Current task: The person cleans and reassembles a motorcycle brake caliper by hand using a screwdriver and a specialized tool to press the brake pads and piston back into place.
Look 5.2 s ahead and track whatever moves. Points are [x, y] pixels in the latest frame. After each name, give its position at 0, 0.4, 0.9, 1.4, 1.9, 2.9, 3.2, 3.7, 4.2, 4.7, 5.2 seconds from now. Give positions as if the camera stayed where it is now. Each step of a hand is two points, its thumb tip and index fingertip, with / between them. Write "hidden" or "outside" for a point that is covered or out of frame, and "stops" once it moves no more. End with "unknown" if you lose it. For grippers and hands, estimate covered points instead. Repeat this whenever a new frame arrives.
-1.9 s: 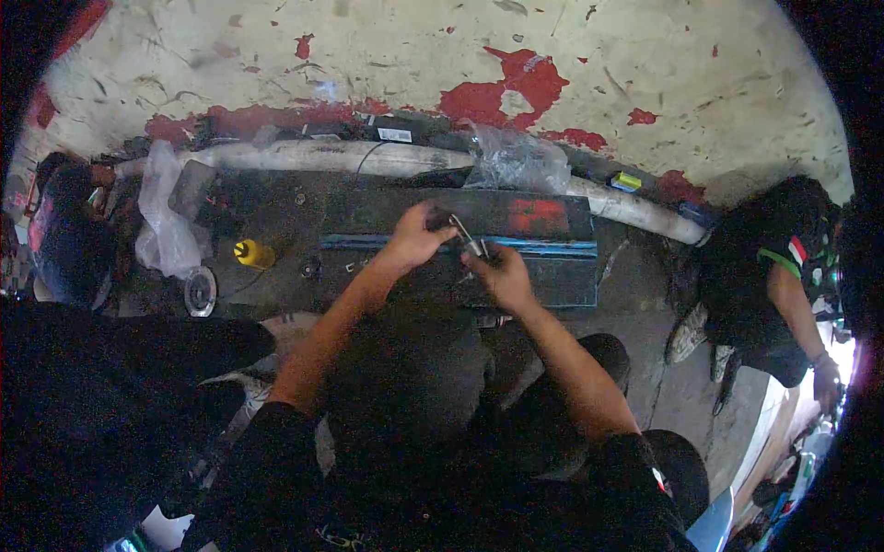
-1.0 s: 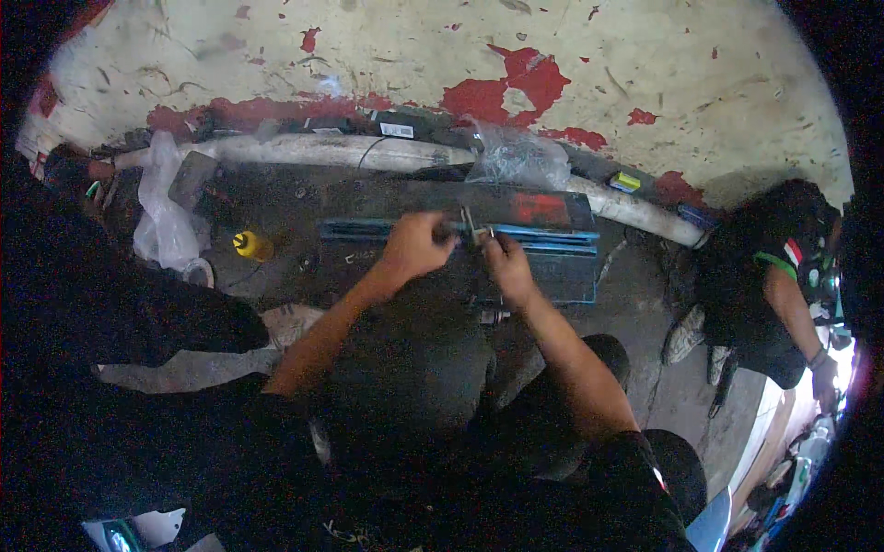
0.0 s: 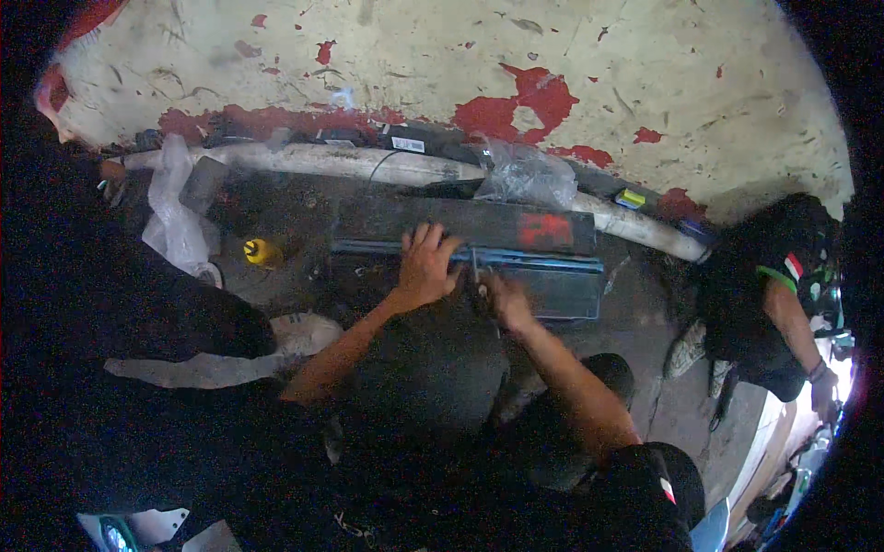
silver hex key with small metal parts: [477, 270] [479, 266] hidden hidden hidden hidden hidden hidden hidden [567, 346] [681, 407]
black and blue metal toolbox: [467, 261] [530, 261] stops
left hand: [459, 270]/[453, 241] [463, 267]/[464, 242] [457, 254]/[459, 238] [446, 192]/[439, 169] [445, 249]/[434, 208] [462, 239]/[447, 202] [531, 247]/[520, 218] [483, 215]/[492, 211] [531, 274]/[528, 251] [540, 326]/[550, 296] [677, 405]/[686, 377]
right hand: [483, 279]/[480, 279] [485, 283]/[501, 270] [478, 269]/[481, 258] [472, 255]/[479, 239] [486, 264]/[491, 247] [463, 228]/[472, 208] [472, 231]/[482, 209] [532, 242]/[539, 226] [523, 285]/[516, 275] [548, 341]/[542, 339] [688, 402]/[658, 399]

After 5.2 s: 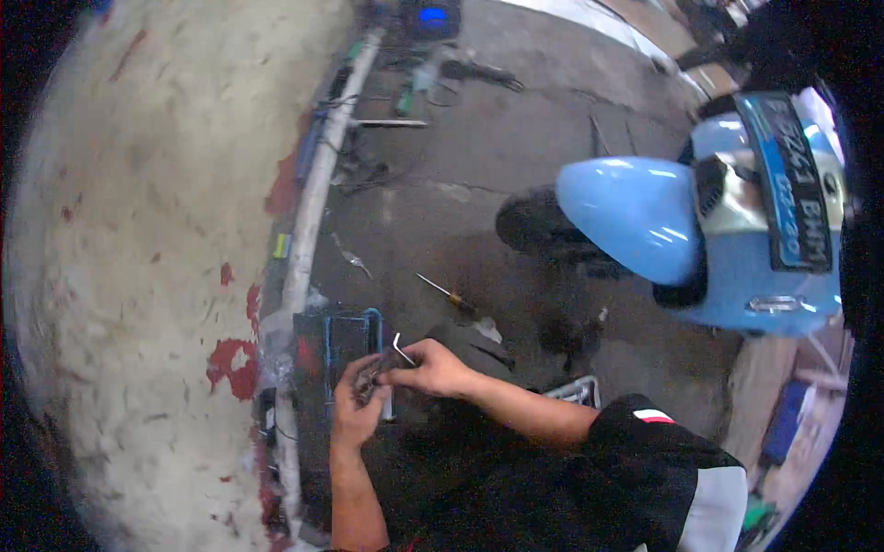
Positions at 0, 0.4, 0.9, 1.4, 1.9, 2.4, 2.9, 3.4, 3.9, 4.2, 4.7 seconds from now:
silver hex key with small metal parts: [402, 352] [611, 365] [700, 443] hidden hidden hidden hidden hidden hidden hidden hidden
small black rectangular device: hidden hidden hidden hidden hidden hidden [720, 531] [679, 416] [594, 323] [688, 369] hidden
left hand: [387, 386]/[374, 359] [563, 475]/[560, 394] unknown
right hand: [384, 380]/[390, 377] [590, 383]/[589, 386] [700, 441]/[685, 442] unknown

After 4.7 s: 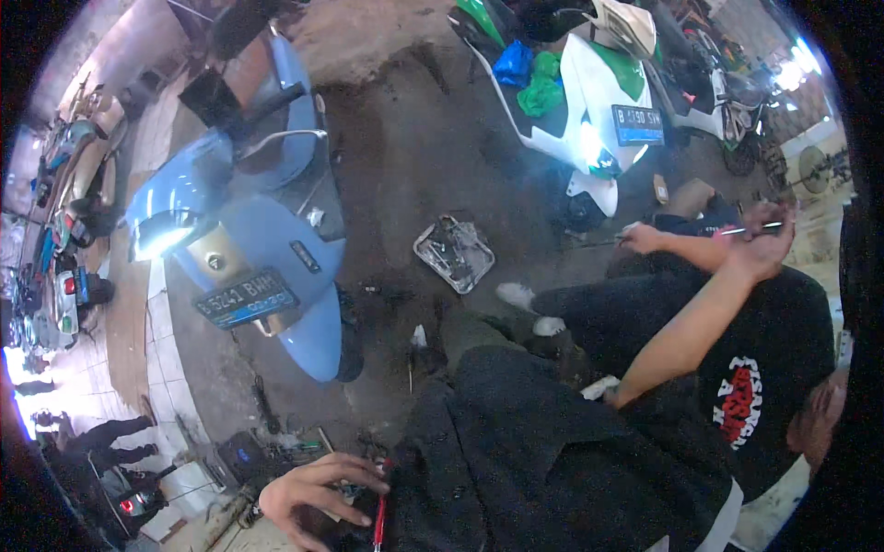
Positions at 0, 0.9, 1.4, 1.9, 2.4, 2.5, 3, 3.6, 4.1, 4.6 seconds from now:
silver hex key with small metal parts: [753, 229] [613, 283] [556, 280] [672, 61] outside outside outside hidden hidden hidden
small black rectangular device: [329, 517] [434, 186] [372, 59] hidden hidden hidden [408, 17] outside outside outside
left hand: outside/[370, 521] [436, 209]/[463, 186] [361, 65]/[389, 59] outside outside outside [418, 7]/[421, 14] outside/[459, 4] outside outside
right hand: [784, 210]/[772, 206] [598, 278]/[602, 278] [551, 265]/[557, 272] [666, 52]/[663, 61] [450, 202]/[455, 209] [450, 172]/[453, 182] outside [476, 39]/[483, 52] [389, 105]/[389, 117] [334, 107]/[333, 114]

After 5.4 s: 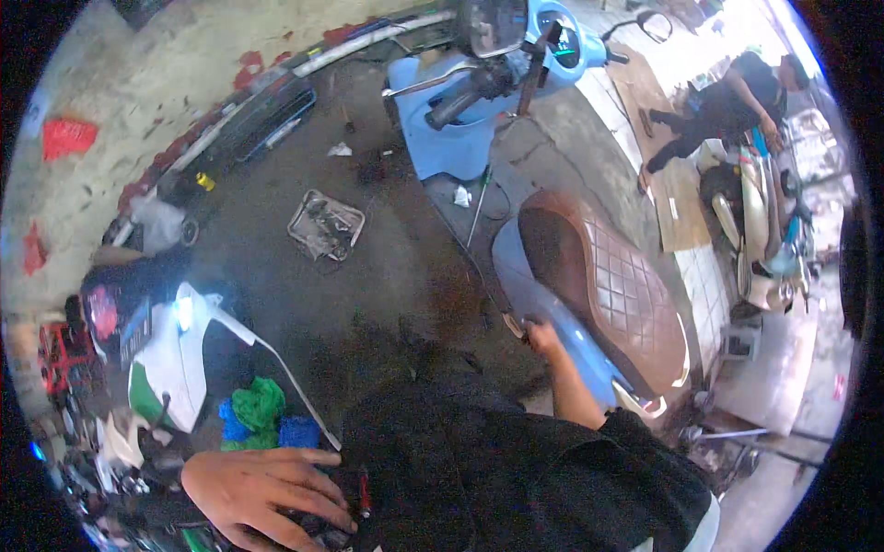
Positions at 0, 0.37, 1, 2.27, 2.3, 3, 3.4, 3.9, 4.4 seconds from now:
small black rectangular device: [315, 522] [290, 269] hidden hidden hidden hidden hidden hidden hidden
yellow-handled flat screwdriver: hidden hidden [353, 116] [353, 116] [353, 116] [349, 110] [377, 60] [370, 18] [323, 17]
left hand: outside/[330, 548] [288, 264]/[335, 239] [372, 286]/[361, 273] [218, 235]/[219, 236] [215, 237]/[216, 237] [160, 169]/[166, 170] [284, 34]/[281, 43] [372, 20]/[369, 22] [327, 18]/[325, 17]
right hand: [525, 324]/[524, 327] [515, 377]/[514, 383] [497, 347]/[499, 342] [345, 128]/[354, 130] [348, 132]/[357, 135] [352, 126]/[366, 131] [367, 70]/[376, 86] [370, 45]/[370, 65] [361, 158]/[363, 175]

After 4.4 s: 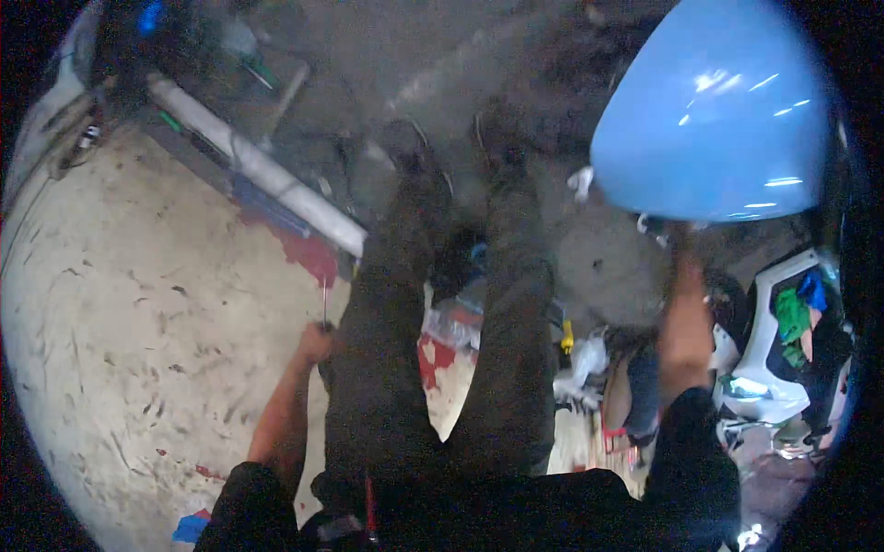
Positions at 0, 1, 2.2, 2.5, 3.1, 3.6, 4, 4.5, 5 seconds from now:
right hand: [666, 213]/[692, 213] [719, 41]/[723, 85] unknown

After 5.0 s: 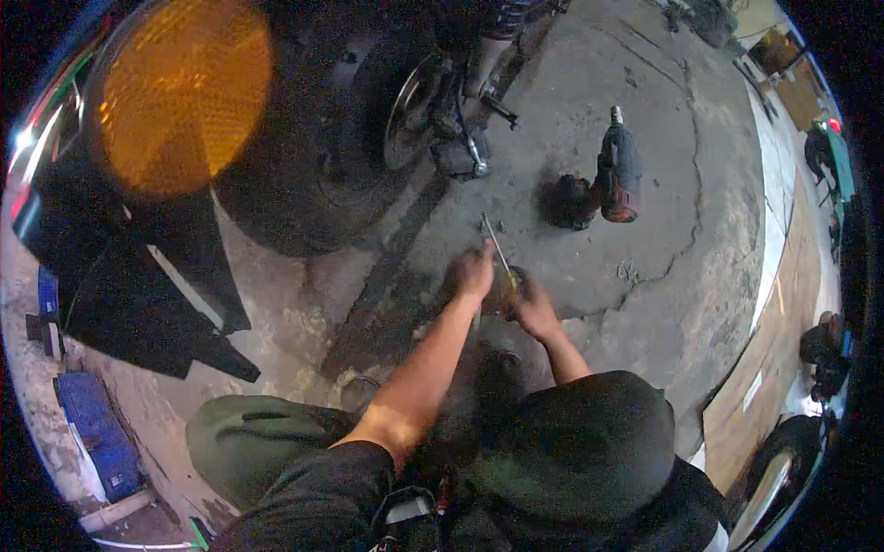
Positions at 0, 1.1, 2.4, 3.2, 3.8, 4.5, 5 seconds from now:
yellow-handled flat screwdriver: [506, 269] [583, 249] [605, 260] [597, 238] [607, 227] [612, 215] [617, 206]
black brake caliper: [460, 155] [478, 167] [550, 95] [553, 97] [547, 104] [539, 122] [534, 126]
left hand: [490, 243]/[491, 259] [431, 169]/[478, 148] [507, 76]/[536, 61] [522, 85]/[527, 80] [543, 100]/[544, 88] [536, 114]/[532, 104] [535, 112]/[530, 109]
right hand: [503, 293]/[513, 273] [561, 280]/[570, 274] [613, 315]/[607, 262] [614, 267]/[592, 226] [600, 246]/[601, 270] [620, 250]/[627, 248] [629, 251]/[632, 241]

